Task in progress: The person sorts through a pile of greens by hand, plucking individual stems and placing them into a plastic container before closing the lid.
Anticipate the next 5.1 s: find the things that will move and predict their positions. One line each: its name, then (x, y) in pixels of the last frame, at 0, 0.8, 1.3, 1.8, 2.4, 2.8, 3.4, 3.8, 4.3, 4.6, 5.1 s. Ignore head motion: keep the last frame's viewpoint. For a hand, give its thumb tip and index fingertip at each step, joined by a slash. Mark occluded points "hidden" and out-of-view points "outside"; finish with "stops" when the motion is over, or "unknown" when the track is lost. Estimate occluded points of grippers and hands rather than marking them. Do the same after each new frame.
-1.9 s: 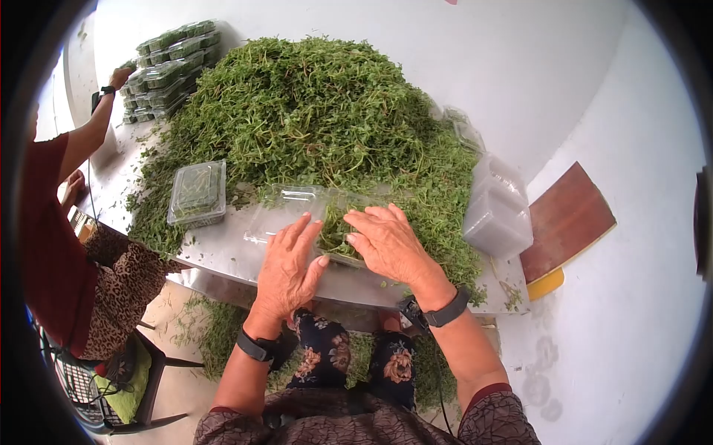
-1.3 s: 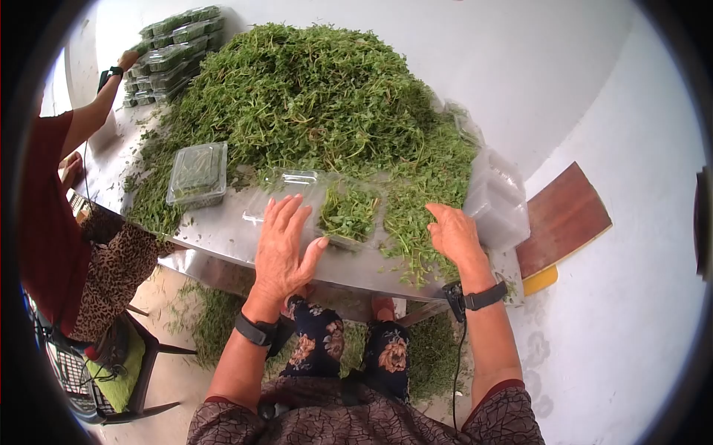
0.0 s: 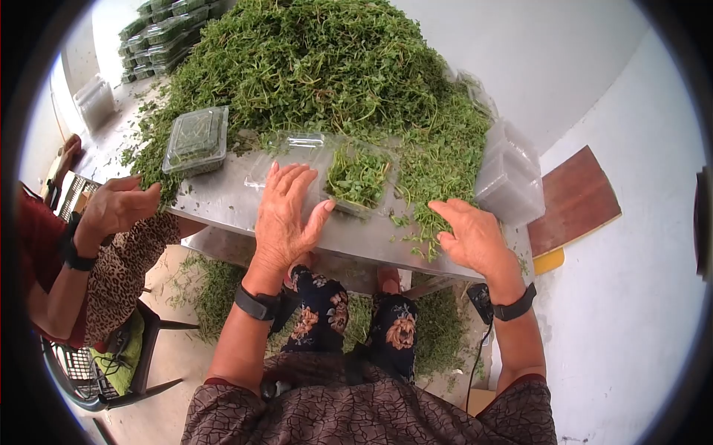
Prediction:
right hand: (444, 234)/(435, 208) (458, 174)/(460, 175) (441, 166)/(439, 154) (470, 170)/(469, 166) (464, 186)/(463, 181) (461, 163)/(453, 151) (409, 167)/(406, 148) (403, 199)/(407, 178) (395, 184)/(399, 179) (395, 187)/(396, 175) (364, 213)/(374, 203)

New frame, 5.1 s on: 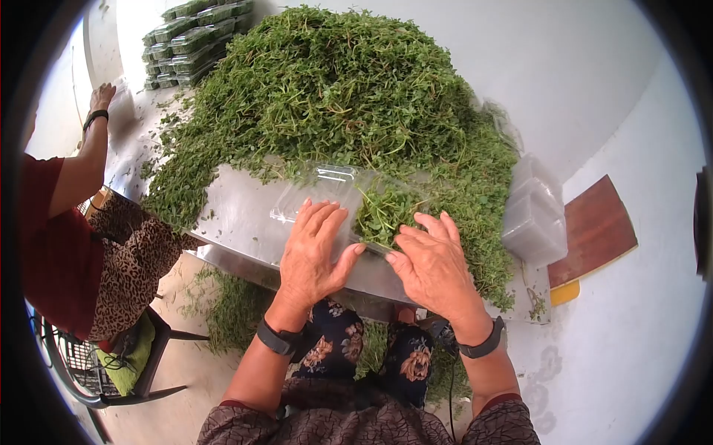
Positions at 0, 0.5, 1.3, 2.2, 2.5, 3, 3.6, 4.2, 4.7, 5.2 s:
right hand: (391, 255)/(401, 244) (449, 215)/(454, 197) (441, 213)/(437, 210) (439, 220)/(434, 225) (440, 225)/(433, 229) (447, 230)/(439, 236) (424, 225)/(421, 196) (365, 246)/(365, 225) (384, 223)/(383, 203) (384, 225)/(383, 208)

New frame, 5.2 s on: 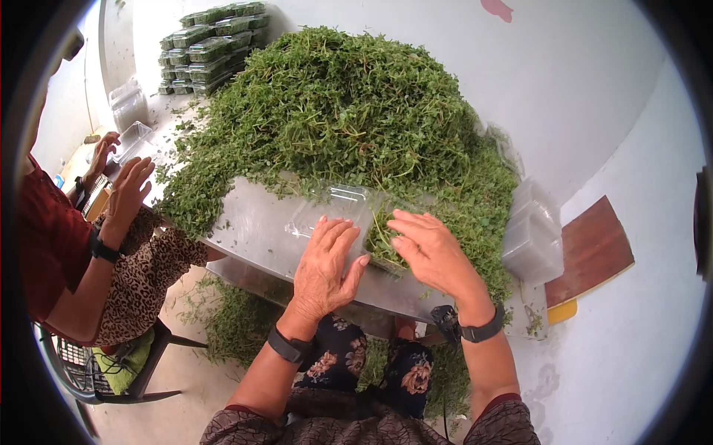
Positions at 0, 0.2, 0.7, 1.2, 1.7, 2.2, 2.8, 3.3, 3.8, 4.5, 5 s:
left hand: (362, 260)/(356, 229) (363, 259)/(356, 229) (363, 260)/(355, 230) (363, 259)/(356, 232) (365, 260)/(356, 232) (363, 266)/(368, 239) (340, 251)/(351, 236) (345, 255)/(352, 238) (347, 255)/(352, 239) stops
right hand: (396, 244)/(395, 228) (456, 290)/(451, 273) unknown

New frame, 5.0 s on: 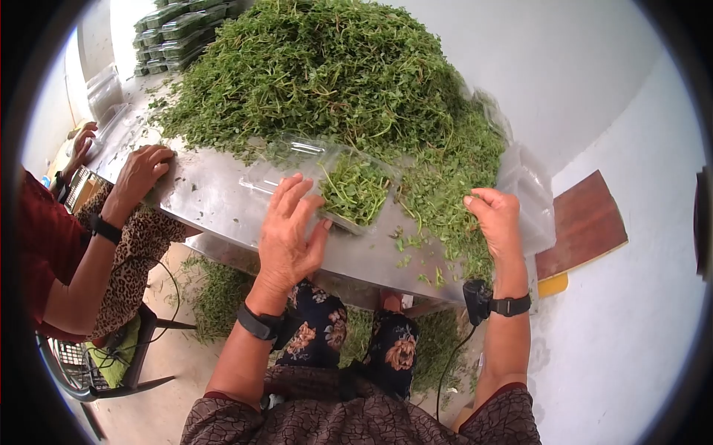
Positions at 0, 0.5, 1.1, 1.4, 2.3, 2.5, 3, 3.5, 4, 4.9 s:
leafy green sprig: (459, 216) (372, 173) hidden hidden hidden hidden hidden hidden hidden hidden
right hand: (464, 197)/(464, 192) (410, 156)/(401, 153) (440, 247)/(437, 226) (437, 223)/(437, 207) (464, 248)/(455, 217) (510, 237)/(524, 212) (516, 221)/(533, 207) (463, 234)/(470, 206) (450, 250)/(434, 228) (480, 267)/(482, 269)

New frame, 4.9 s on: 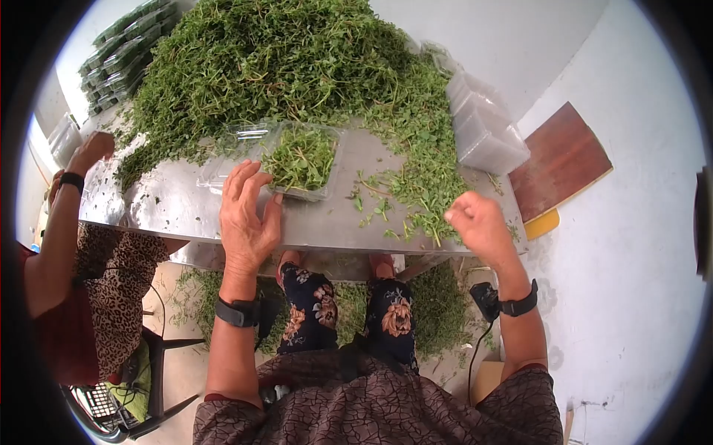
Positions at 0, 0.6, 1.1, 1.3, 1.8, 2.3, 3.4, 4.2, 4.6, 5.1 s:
open clear clamshell container with greens: (281, 158) (280, 158) (281, 158) (281, 157) (280, 156) (281, 159) (278, 159) (269, 161) (267, 165) (279, 159)
small bunch of leafy stems: hidden hidden hidden hidden hidden hidden (420, 159) (390, 174) (300, 156) hidden
right hand: (451, 212)/(454, 213) (472, 223)/(473, 224) (439, 218)/(444, 210) (444, 198)/(446, 192) (420, 141)/(426, 125) (436, 139)/(432, 131) (430, 158)/(419, 150) (394, 151)/(395, 158) (347, 119)/(353, 112) (372, 221)/(379, 191)

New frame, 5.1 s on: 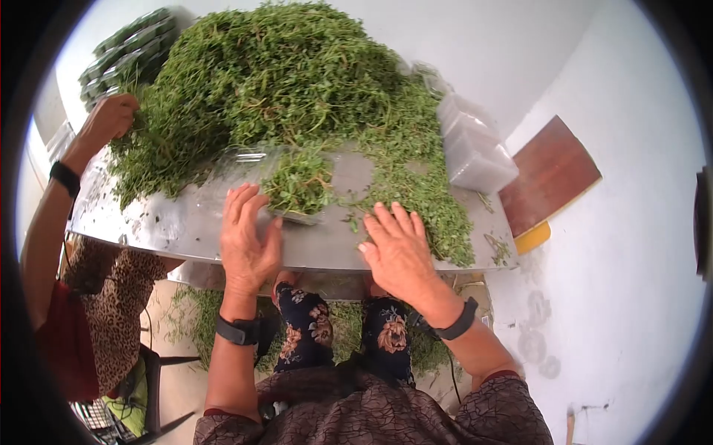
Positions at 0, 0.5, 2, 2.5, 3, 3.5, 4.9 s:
right hand: (366, 243)/(373, 213) (438, 254)/(451, 233) (421, 213)/(422, 191) (461, 231)/(465, 220) (426, 162)/(431, 132) (394, 130)/(410, 105) (404, 178)/(403, 150)

